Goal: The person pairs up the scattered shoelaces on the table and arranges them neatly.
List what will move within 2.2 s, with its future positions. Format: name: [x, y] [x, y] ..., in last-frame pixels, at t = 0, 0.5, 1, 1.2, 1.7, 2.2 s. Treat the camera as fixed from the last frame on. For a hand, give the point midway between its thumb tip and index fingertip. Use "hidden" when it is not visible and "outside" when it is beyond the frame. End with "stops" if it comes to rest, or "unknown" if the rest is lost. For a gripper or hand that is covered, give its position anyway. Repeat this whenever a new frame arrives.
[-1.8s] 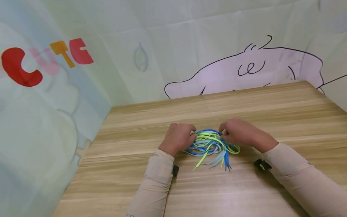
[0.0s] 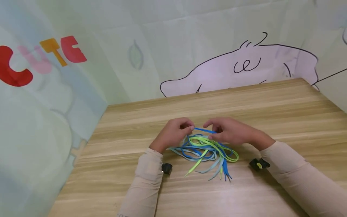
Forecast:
bright blue shoelace: [205, 130] [201, 124] [202, 113] [203, 109] [203, 102] [205, 99]
left hand: [187, 128] [180, 123] [169, 119] [169, 117] [155, 109] [145, 106]
right hand: [199, 132] [206, 126] [212, 113] [215, 108] [223, 99] [229, 95]

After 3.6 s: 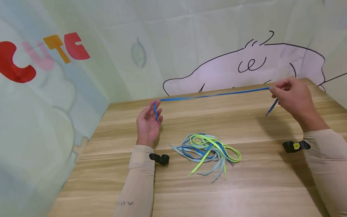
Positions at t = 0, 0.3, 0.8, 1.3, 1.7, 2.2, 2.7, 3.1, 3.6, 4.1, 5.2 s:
bright blue shoelace: [216, 95] [216, 98] [216, 109] [217, 107] [217, 111] [217, 111] [214, 112] stops
left hand: [147, 102] [146, 103] [148, 105] [147, 107] [146, 109] [144, 111] [141, 112] [144, 112] [149, 112] [161, 115] [179, 134]
right hand: [264, 89] [266, 93] [263, 94] [261, 95] [261, 97] [262, 99] [261, 100] [261, 99] [261, 99] [259, 99] [245, 105]

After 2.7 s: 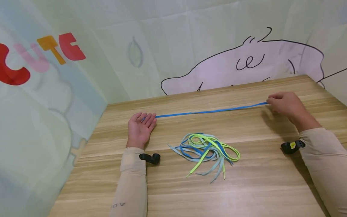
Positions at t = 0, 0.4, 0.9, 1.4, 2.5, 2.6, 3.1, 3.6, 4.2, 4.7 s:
bright blue shoelace: [193, 147] [193, 147] [193, 147] [193, 147] [193, 147] [193, 147] [193, 147] [192, 146] [186, 126] [185, 116]
left hand: [138, 113] [141, 112] [147, 112] [159, 115] [178, 134] [178, 135] [180, 140] [179, 137] [179, 126] [177, 118]
right hand: [259, 98] [260, 97] [260, 97] [257, 97] [244, 103] [243, 104] [241, 105] [241, 106] [238, 108] [230, 109]

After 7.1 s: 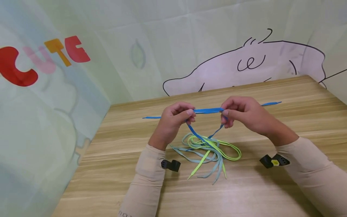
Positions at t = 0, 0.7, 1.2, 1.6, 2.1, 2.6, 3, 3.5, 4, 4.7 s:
bright blue shoelace: [208, 111] [205, 106] [203, 102] [204, 98] [204, 95] [203, 94] [204, 94] [203, 95] [204, 93] [206, 96]
left hand: [186, 111] [176, 107] [164, 102] [161, 101] [158, 101] [152, 99] [146, 98] [142, 100] [141, 100] [141, 104]
right hand: [216, 113] [220, 108] [224, 101] [228, 97] [233, 90] [236, 89] [239, 87] [240, 88] [244, 87] [251, 88]

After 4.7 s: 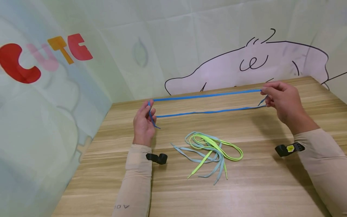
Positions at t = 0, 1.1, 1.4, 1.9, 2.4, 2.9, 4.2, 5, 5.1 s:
bright blue shoelace: [208, 95] [211, 106] [210, 107] [211, 106] [211, 110] stops
left hand: [143, 103] [144, 105] [144, 106] [146, 107] [148, 109] [146, 109] [146, 110] [157, 111] [159, 111]
right hand: [254, 88] [259, 91] [259, 92] [258, 91] [254, 91] [252, 94] [253, 98] [243, 101] [241, 102]

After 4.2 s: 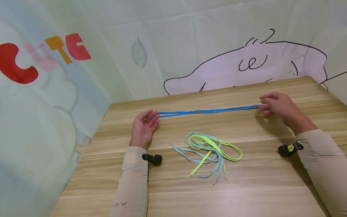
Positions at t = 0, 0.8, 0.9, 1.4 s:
left hand: [145, 110] [156, 111] [159, 112] [169, 117]
right hand: [252, 99] [242, 101] [240, 102] [231, 107]

